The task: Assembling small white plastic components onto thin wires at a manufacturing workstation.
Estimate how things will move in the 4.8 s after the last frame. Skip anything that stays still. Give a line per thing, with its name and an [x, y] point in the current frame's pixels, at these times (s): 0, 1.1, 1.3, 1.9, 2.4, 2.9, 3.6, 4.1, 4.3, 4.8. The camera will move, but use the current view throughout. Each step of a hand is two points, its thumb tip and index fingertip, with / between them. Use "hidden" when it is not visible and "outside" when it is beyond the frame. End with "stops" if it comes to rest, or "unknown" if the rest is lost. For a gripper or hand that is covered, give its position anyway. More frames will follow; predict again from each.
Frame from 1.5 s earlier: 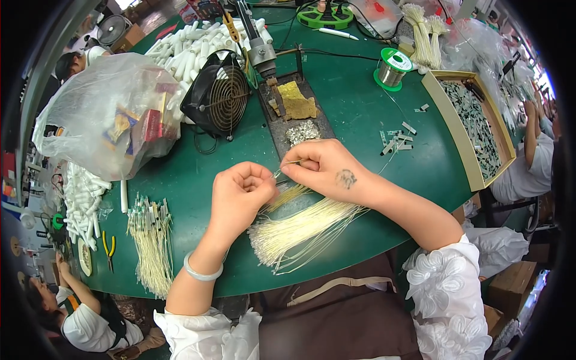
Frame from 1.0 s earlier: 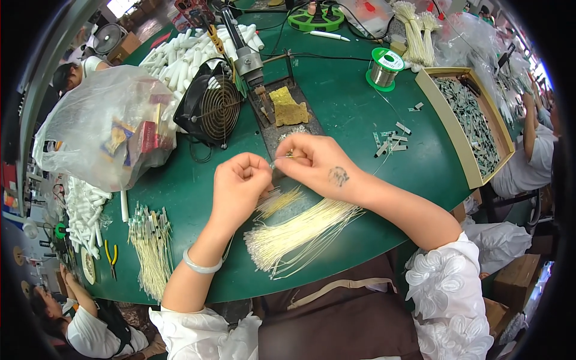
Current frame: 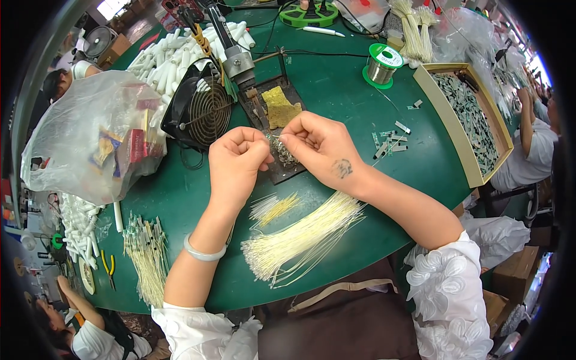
small green circuit board with wires: [271, 138] [246, 157] [195, 220] [131, 231] hidden hidden hidden hidden hidden hidden
small green circuit board: hidden hidden hidden [357, 125] [304, 175] [301, 180] [293, 188] stops
strand of solder wire: [279, 137] [357, 102] [379, 118] [358, 122] [317, 151] [315, 155] [303, 168] [302, 170] [301, 171] [297, 173]
left hand: [264, 141]/[266, 143] [240, 160]/[243, 165] [182, 224]/[181, 232] [136, 242]/[132, 241] [278, 219]/[274, 214] [289, 207]/[286, 205] [285, 199]/[280, 194] [285, 198]/[280, 195] [285, 197]/[280, 194] [281, 194]/[278, 189]
right hand: [284, 140]/[288, 140] [364, 109]/[365, 110] [385, 138]/[384, 132] [363, 130]/[371, 125] [318, 169]/[313, 164] [311, 174]/[312, 172] [298, 181]/[298, 182] [299, 184]/[296, 184] stops

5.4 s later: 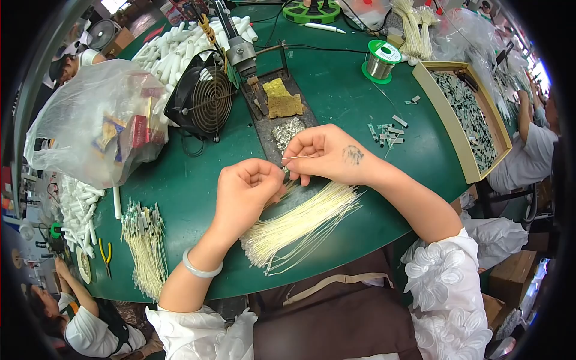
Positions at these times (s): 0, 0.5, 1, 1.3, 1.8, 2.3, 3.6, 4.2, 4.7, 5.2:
small green circuit board: [285, 170] [284, 170] [282, 167] [274, 147] [273, 130] [272, 122] [250, 203] [214, 231] [221, 194] [277, 175]
strand of solder wire: [292, 157] [290, 158] [288, 153] [292, 123] [278, 126] [276, 126] [273, 207] [300, 160] [290, 169] [287, 158]
long cream wire: hidden hidden hidden hidden hidden hidden hidden [242, 214] [233, 214] [258, 212]
left hand: [280, 172]/[282, 177] [279, 171]/[280, 176] [277, 169]/[278, 172] [269, 154]/[270, 153] [265, 133]/[267, 132] [263, 129]/[266, 129] [244, 208]/[242, 210] [209, 238]/[208, 239] [219, 203]/[220, 204] [273, 180]/[275, 178]
right hand: [291, 168]/[287, 167] [289, 170]/[285, 165] [287, 169]/[282, 161] [291, 131]/[294, 132] [283, 131]/[288, 132] [283, 130]/[286, 129] [280, 217]/[281, 213] [299, 181]/[305, 179] [288, 184]/[291, 181] [288, 177]/[292, 170]

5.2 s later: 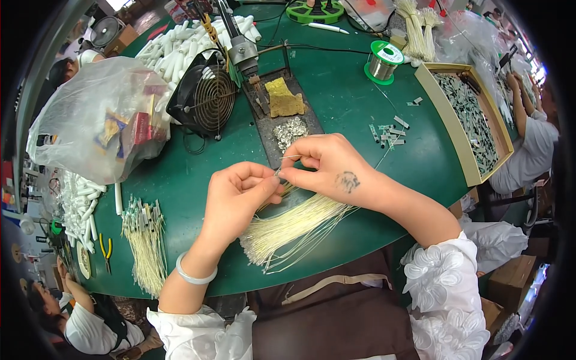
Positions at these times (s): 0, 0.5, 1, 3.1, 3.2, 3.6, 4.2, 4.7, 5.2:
small green circuit board: [277, 174] [277, 171] [275, 171] [274, 127] [274, 127] [271, 128] [270, 123] [234, 134] [242, 168]
strand of solder wire: [288, 157] [292, 156] [286, 163] [282, 124] [282, 124] [281, 127] [279, 123] [287, 154] [294, 179]
long cream wire: [257, 211] [207, 228] hidden hidden hidden hidden hidden [216, 219] hidden
left hand: [274, 180]/[275, 177] [273, 177]/[274, 178] [271, 176]/[272, 179] [269, 133]/[269, 132] [270, 133]/[270, 132] [267, 135]/[267, 132] [267, 129]/[267, 127] [230, 142]/[232, 143] [238, 175]/[238, 176]
right hand: [288, 176]/[293, 169] [294, 172]/[289, 163] [291, 175]/[286, 167] [287, 128]/[294, 131] unknown

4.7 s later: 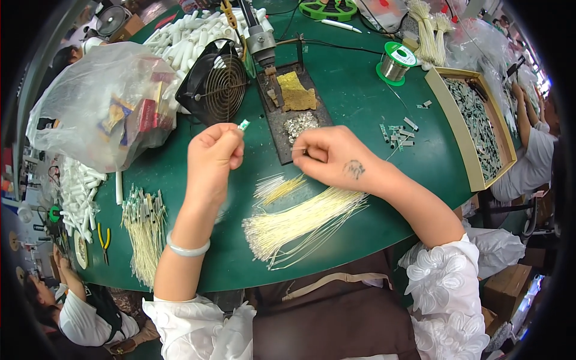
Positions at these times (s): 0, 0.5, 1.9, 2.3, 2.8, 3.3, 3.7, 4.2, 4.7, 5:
small green circuit board: [244, 125] [251, 161] [271, 178] [271, 171] [272, 172] [278, 144] [284, 122] [283, 118] [280, 117] [262, 123]
strand of solder wire: [298, 148] [303, 175] [276, 184] [287, 158] [284, 159] [294, 127] [291, 120] [290, 116] [300, 108] [363, 71]
left hand: [239, 134]/[242, 134] [247, 167]/[246, 169] [265, 181]/[266, 180] [268, 179]/[267, 178] [269, 177]/[267, 177] [273, 147]/[276, 146] [277, 124]/[279, 126] [278, 122]/[280, 123] [274, 122]/[277, 122] [257, 128]/[261, 130]
right hand: [302, 159]/[306, 157] [317, 183]/[318, 181] [289, 180]/[284, 172] [288, 167]/[286, 160] [281, 168]/[286, 169] [294, 136]/[298, 139] [295, 122]/[298, 123] [295, 119]/[298, 119] [306, 111]/[308, 112] [363, 78]/[365, 84]

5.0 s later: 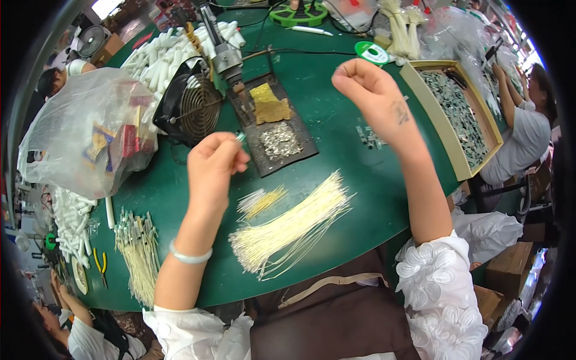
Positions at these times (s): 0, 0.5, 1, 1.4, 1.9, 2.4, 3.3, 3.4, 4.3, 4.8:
small green circuit board: [240, 137] [114, 253] [122, 224] hidden hidden hidden hidden hidden hidden hidden
small green circuit board: hidden hidden [340, 125] [293, 157] [285, 163] [278, 173] [276, 178] [276, 177] [271, 162] [262, 134]
strand of solder wire: [335, 76] [363, 111] [337, 111] [297, 146] [294, 155] [290, 152] [280, 161] [279, 162] [273, 145] [272, 130]
left hand: [236, 143]/[240, 143] [108, 253]/[113, 256] [125, 230]/[119, 228] [273, 207]/[270, 206] [278, 197]/[277, 196] [269, 188]/[265, 181] [270, 181]/[267, 179] [268, 182]/[265, 180] [267, 168]/[267, 166] [258, 138]/[260, 138]
right hand: [335, 83]/[338, 89] [365, 129]/[377, 128] [341, 118]/[339, 118] [300, 150]/[300, 149] [297, 160]/[293, 154] [287, 168]/[289, 166] [280, 172]/[277, 172] [281, 172]/[277, 171] [277, 157]/[277, 152] [277, 135]/[283, 139]

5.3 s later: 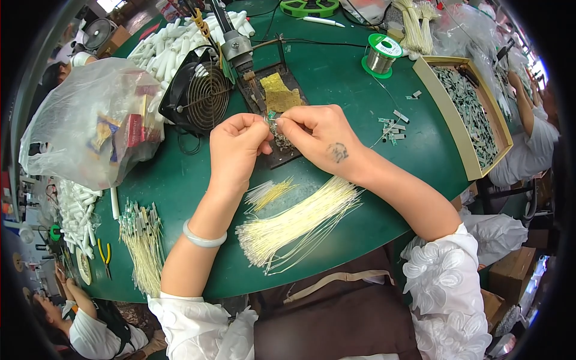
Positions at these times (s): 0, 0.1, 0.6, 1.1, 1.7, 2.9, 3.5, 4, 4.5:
small green circuit board: [272, 117] [271, 117] [264, 118] [252, 140] [248, 193] [214, 244] [280, 184] [277, 179] [275, 181]
strand of solder wire: [277, 120] [278, 120] [276, 122] [272, 193] [274, 202] [298, 167] [283, 167] [284, 161] [283, 174]
long cream wire: hidden hidden hidden hidden hidden [241, 225] [271, 191] [205, 236] hidden
left hand: [265, 125]/[268, 124] [265, 125]/[267, 124] [260, 125]/[262, 124] [247, 147]/[249, 147] [241, 197]/[241, 198] [206, 247]/[205, 246] [271, 189]/[271, 187] stops
right hand: [284, 124]/[286, 130] [284, 125]/[286, 129] [284, 126]/[287, 130] [283, 204]/[284, 197] [280, 216]/[282, 210] [308, 184]/[311, 185] [292, 184]/[294, 177] [292, 178]/[290, 169] [288, 181]/[286, 175]

